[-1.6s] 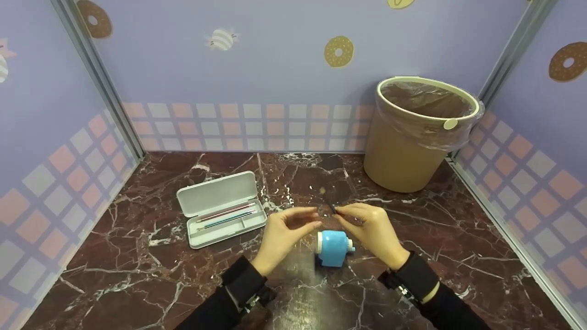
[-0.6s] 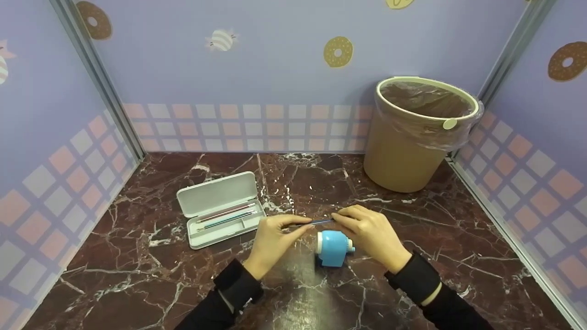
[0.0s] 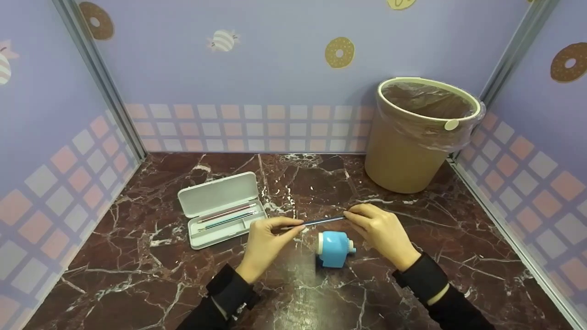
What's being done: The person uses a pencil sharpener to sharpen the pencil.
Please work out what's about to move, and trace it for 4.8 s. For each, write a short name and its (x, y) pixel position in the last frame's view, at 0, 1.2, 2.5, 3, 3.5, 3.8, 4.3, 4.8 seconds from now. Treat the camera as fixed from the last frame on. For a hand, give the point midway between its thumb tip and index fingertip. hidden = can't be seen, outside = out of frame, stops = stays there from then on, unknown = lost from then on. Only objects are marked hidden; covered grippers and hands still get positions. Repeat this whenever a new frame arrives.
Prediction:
dark blue pencil: (319, 221) (317, 225) (289, 208) (248, 206) (229, 211) (225, 213) (222, 217) (222, 217)
left hand: (300, 223) (203, 222) (199, 229) stops
right hand: (344, 215) (341, 220) (312, 202) (274, 196) (259, 199) (252, 201) (247, 203) (245, 203)

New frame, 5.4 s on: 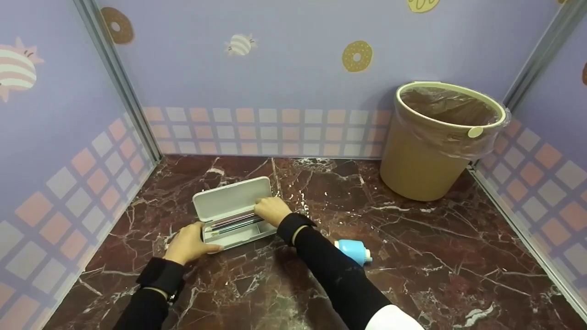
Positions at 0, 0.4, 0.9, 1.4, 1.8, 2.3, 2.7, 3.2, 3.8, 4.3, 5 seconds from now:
blue hand-crank pencil sharpener: (351, 252) (351, 252) (351, 252) (351, 252) (351, 252) (351, 252) (351, 252) (351, 260) (350, 261) (344, 242) (335, 231)
left hand: (212, 235) (213, 234) (212, 234) (213, 234) (212, 234) (213, 235) (213, 235) (212, 234) (223, 228) (290, 234) (323, 235)
right hand: (259, 208) (260, 209) (262, 209) (270, 199) (287, 195) (322, 215) (343, 240) (348, 249) (346, 250) (342, 232) (336, 219)

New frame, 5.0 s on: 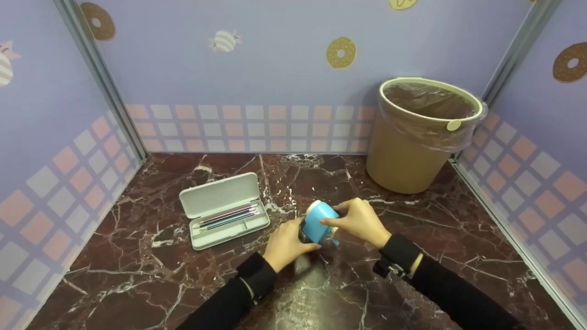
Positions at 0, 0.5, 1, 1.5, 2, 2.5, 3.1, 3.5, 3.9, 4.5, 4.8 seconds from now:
blue hand-crank pencil sharpener: (319, 222) (319, 221) (321, 221) (317, 230) (325, 252) (326, 261) (327, 257) stops
left hand: (310, 228) (312, 226) (312, 225) (308, 234) (314, 252) (315, 261) (311, 249) (318, 245) (323, 249) stops
right hand: (322, 212) (320, 214) (324, 218) (333, 214) (331, 234) (329, 245) (332, 246) (336, 246) (333, 250) stops

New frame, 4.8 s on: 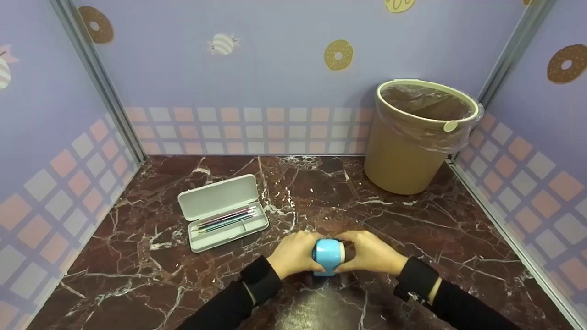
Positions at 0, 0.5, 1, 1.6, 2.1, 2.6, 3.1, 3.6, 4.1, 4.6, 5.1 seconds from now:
clear plastic shavings drawer: hidden hidden hidden hidden hidden hidden (348, 261) (364, 263) (390, 213) (420, 128) (432, 101)
right hand: (330, 253) (328, 257) (327, 257) (329, 260) (330, 260) (331, 258) (347, 256) (368, 257) (393, 211) (425, 128) (437, 95)

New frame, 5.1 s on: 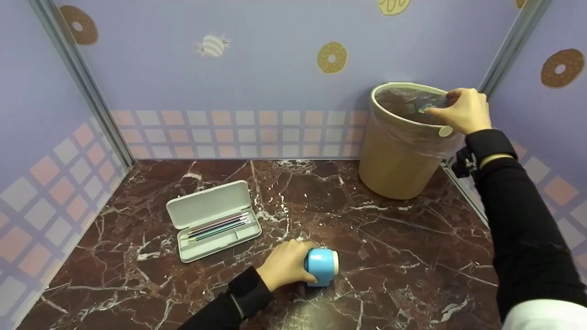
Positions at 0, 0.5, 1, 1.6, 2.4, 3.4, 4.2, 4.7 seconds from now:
clear plastic shavings drawer: (427, 105) (419, 107) hidden hidden hidden (425, 105) (398, 139) (359, 229)
right hand: (432, 100) (424, 106) (408, 98) (403, 104) (409, 101) (421, 101) (398, 139) (363, 225)

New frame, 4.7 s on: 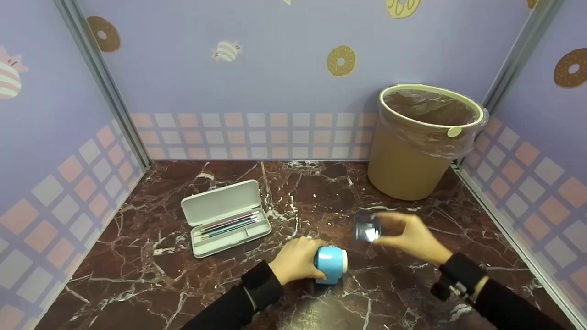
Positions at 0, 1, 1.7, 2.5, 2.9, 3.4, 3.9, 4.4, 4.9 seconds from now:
blue hand-crank pencil sharpener: (330, 264) (331, 264) (331, 264) (331, 264) (331, 264) (331, 264) (331, 263) (362, 245) (418, 232)
clear plastic shavings drawer: (367, 228) (351, 269) (351, 271) hidden hidden hidden hidden hidden hidden
left hand: (323, 259) (323, 259) (322, 258) (323, 258) (323, 258) (323, 259) (323, 259) (307, 218) (287, 185)
right hand: (371, 225) (349, 262) (350, 265) (334, 265) (332, 266) (330, 265) (330, 265) (364, 251) (418, 242)

